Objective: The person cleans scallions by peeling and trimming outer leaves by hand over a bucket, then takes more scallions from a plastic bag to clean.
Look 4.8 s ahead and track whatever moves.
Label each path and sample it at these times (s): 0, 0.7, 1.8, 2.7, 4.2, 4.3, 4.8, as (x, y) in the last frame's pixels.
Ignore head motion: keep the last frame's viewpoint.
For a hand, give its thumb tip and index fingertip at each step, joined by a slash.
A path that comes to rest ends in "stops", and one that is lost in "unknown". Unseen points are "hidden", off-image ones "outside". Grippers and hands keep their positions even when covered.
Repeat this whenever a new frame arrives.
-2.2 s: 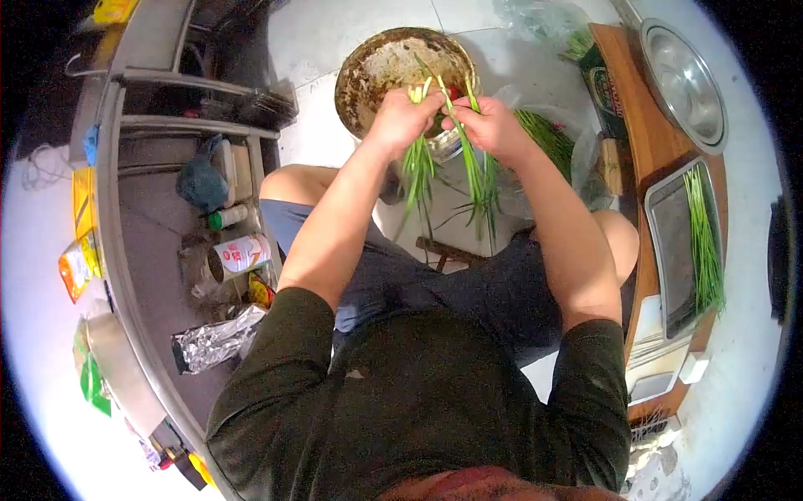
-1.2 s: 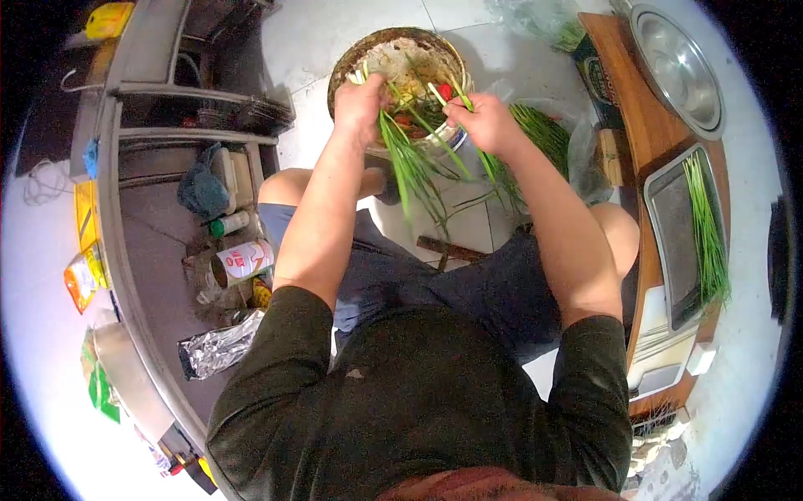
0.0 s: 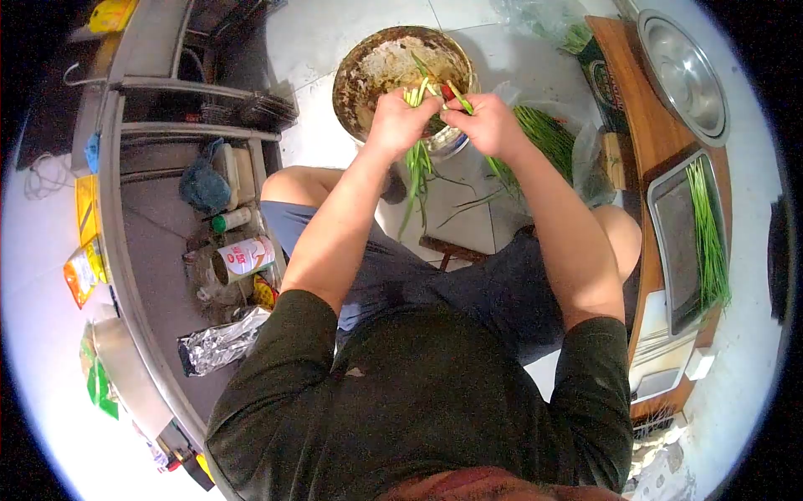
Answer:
small bunch of scallions: (418, 153) (410, 151) (407, 150) (412, 145) (394, 150) (396, 154) (427, 172)
scallion stalk: (479, 125) (480, 127) (477, 128) (477, 129) (483, 124) (484, 123) (495, 108)
left hand: (436, 95)/(435, 106) (425, 99)/(424, 99) (416, 95)/(421, 96) (414, 86)/(415, 101) (405, 92)/(400, 97) (412, 99)/(409, 100) (460, 128)/(456, 124)
right hand: (446, 117)/(449, 113) (446, 122)/(451, 119) (445, 112)/(441, 119) (449, 114)/(440, 118) (453, 105)/(451, 112) (455, 101)/(451, 108) (468, 83)/(455, 86)

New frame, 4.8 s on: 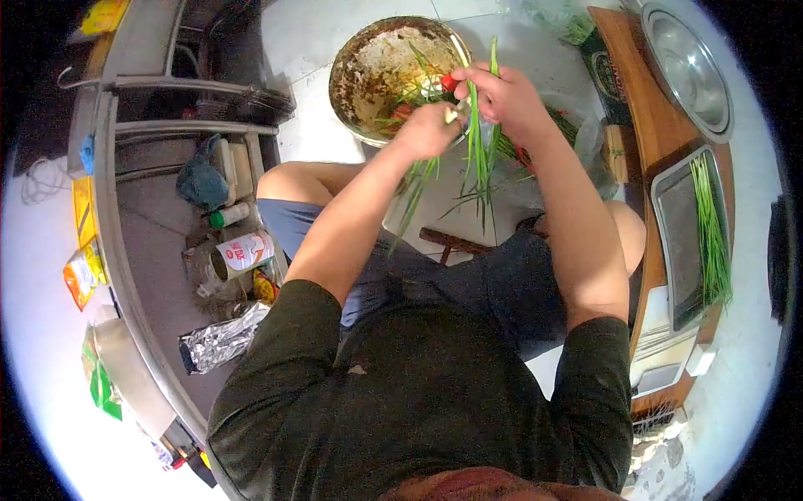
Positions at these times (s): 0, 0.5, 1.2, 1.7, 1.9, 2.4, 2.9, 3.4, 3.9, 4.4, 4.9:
small bunch of scallions: (427, 165) (427, 142) (434, 132) (437, 128) (439, 141) (423, 146) (394, 151) (379, 163) (375, 158) (369, 155) (369, 156)
scallion stalk: (496, 100) (527, 91) (493, 114) (489, 117) (483, 116) (464, 119) (425, 128) (402, 131) (401, 132) (391, 128) (383, 123)
left hand: (460, 120)/(456, 115) (435, 79)/(444, 86) (430, 61)/(444, 70) (422, 58)/(436, 73) (451, 76)/(451, 89) (433, 84)/(431, 95) (401, 93)/(393, 103) (388, 110)/(382, 121) (382, 99)/(377, 109) (376, 95)/(368, 106) (375, 100)/(370, 113)
right hand: (467, 75)/(454, 77) (506, 54)/(490, 54) (459, 103)/(454, 97) (454, 109)/(452, 100) (457, 114)/(448, 96) (449, 101)/(442, 98) (447, 81)/(444, 89) (455, 13)/(416, 39) (419, 12)/(372, 41) (400, 5)/(378, 19) (390, 69)/(397, 48)

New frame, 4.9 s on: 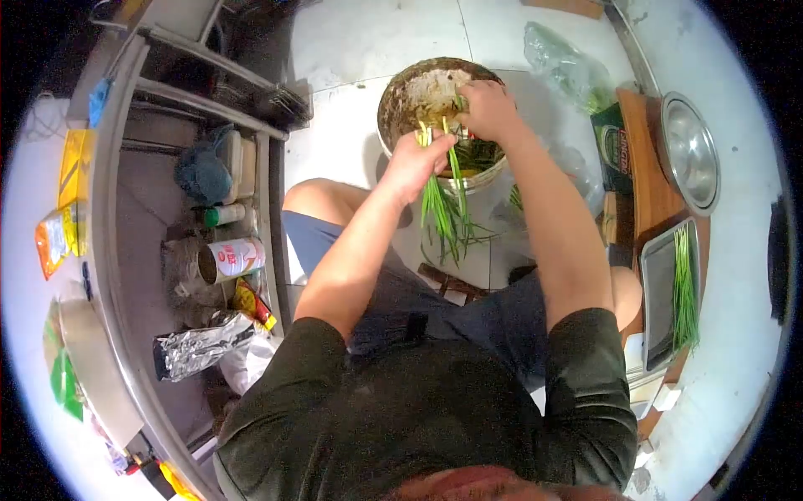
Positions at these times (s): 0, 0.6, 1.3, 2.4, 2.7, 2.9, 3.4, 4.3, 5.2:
small bunch of scallions: (433, 190) (436, 189) (445, 199) (434, 175) (442, 184) (451, 197) (451, 193) (435, 196) (439, 189)
scallion stalk: (454, 163) (460, 173) (485, 171) (512, 166) (500, 166) (495, 165) (490, 169) (499, 168) (484, 149)
left hand: (452, 140)/(444, 150) (446, 127)/(443, 139) (471, 146)/(467, 146) (441, 109)/(437, 117) (460, 122)/(457, 133) (475, 145)/(471, 148) (464, 134)/(466, 141) (456, 145)/(457, 146) (455, 132)/(459, 137)
right hand: (456, 111)/(463, 92) (458, 172)/(456, 164) (485, 171)/(481, 168) (512, 174)/(513, 169) (500, 172)/(497, 171) (495, 172)/(494, 170) (493, 176)/(488, 181) (501, 172)/(495, 177) (477, 150)/(476, 130)

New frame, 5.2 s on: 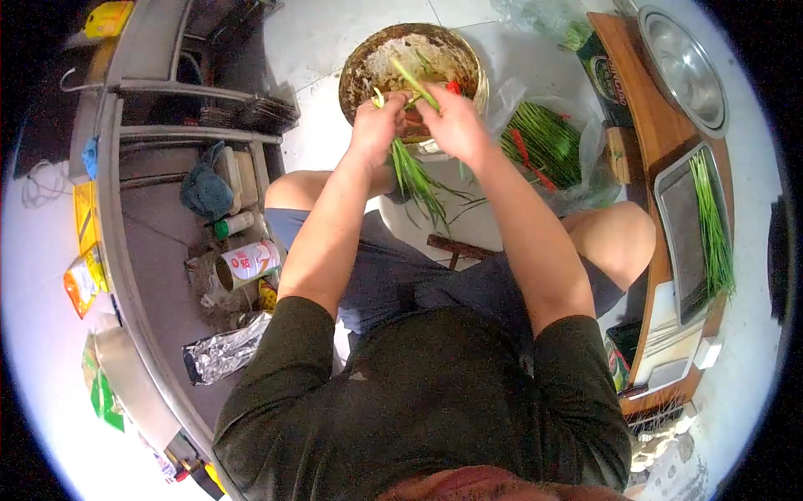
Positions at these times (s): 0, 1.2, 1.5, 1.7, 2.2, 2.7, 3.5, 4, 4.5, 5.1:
scallion stalk: (432, 103) (442, 117) (440, 119) (438, 118) (439, 121) (439, 120) (442, 121) (459, 137) (457, 137) (443, 142)
left hand: (401, 94)/(408, 99) (421, 95)/(422, 106) (413, 103)/(416, 111) (412, 97)/(414, 113) (418, 112)/(416, 114) (413, 104)/(413, 113) (398, 98)/(402, 107) (393, 97)/(397, 102) (403, 94)/(401, 104) (425, 100)/(423, 110)
right hand: (422, 106)/(419, 87) (437, 123)/(437, 123) (436, 124)/(436, 127) (435, 124)/(435, 128) (435, 127)/(437, 126) (436, 125)/(436, 126) (440, 127)/(441, 131) (451, 119)/(446, 133) (449, 119)/(445, 133) (454, 118)/(446, 126)

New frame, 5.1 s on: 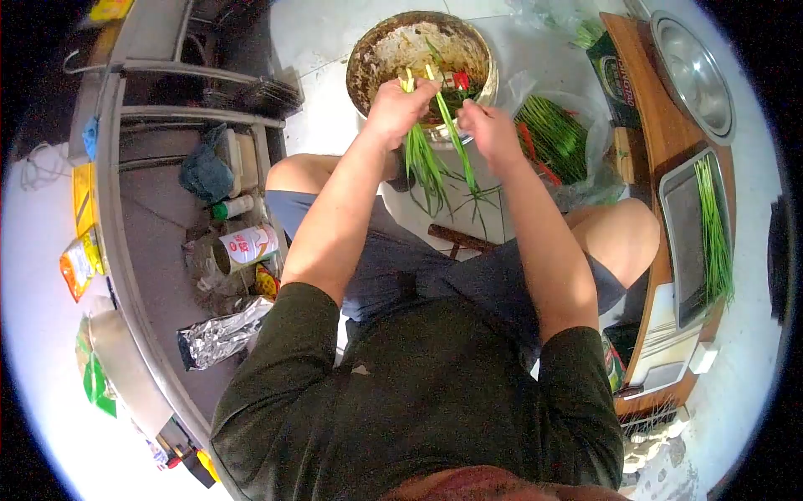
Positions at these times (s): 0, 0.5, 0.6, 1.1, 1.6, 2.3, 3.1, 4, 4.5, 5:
small bunch of scallions: (415, 143) (416, 146) (416, 145) (417, 150) (414, 146) (436, 168) (485, 68) (704, 212) (709, 228) (709, 228)
left hand: (435, 86)/(433, 95) (437, 84)/(434, 92) (437, 83)/(435, 91) (441, 95)/(434, 106) (433, 82)/(431, 93) (422, 64)/(432, 78) (422, 2)/outside (482, 141)/(484, 139) (482, 177)/(485, 167) (490, 181)/(490, 174)
right hand: (463, 106)/(454, 113) (445, 119)/(441, 115) (446, 118)/(442, 115) (453, 111)/(443, 109) (451, 116)/(442, 107) (457, 115)/(452, 104) (470, 96)/(479, 74) (703, 199)/(719, 185) (539, 131)/(546, 133) (527, 116)/(539, 104)

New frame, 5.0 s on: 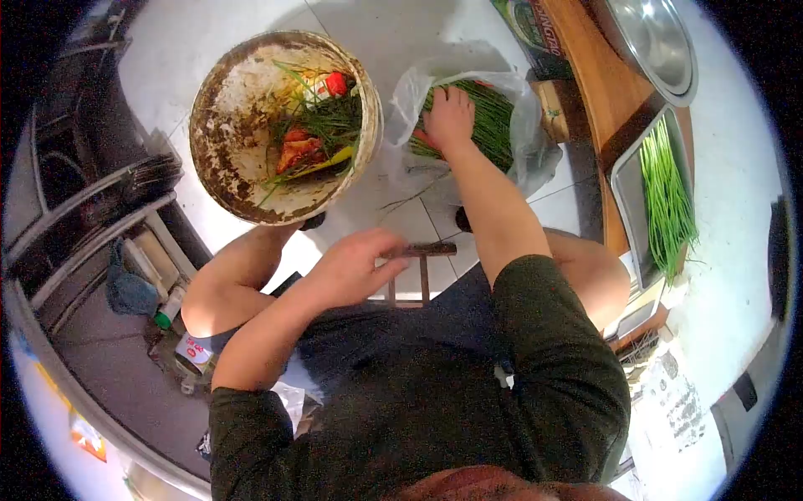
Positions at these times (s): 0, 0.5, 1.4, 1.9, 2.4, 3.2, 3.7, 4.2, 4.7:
thick bunch of scallions: hidden hidden (466, 111) (499, 108) (578, 160) (305, 238) (356, 224) (379, 249) (381, 247)
left hand: (402, 267)/(399, 248) (406, 264)/(403, 247) (404, 263)/(400, 243) (404, 266)/(400, 245) (397, 247)/(392, 221) (342, 246)/(335, 213) (375, 231)/(370, 204) (297, 176)/(295, 179) (283, 160)/(285, 177)
right hand: (427, 110)/(438, 91) (431, 110)/(439, 96) (439, 107)/(442, 95) (499, 79)/(492, 81) (630, 90)/(609, 87) (274, 210)/(261, 165) (335, 205)/(315, 186) (327, 195)/(315, 189) (319, 208)/(306, 189)

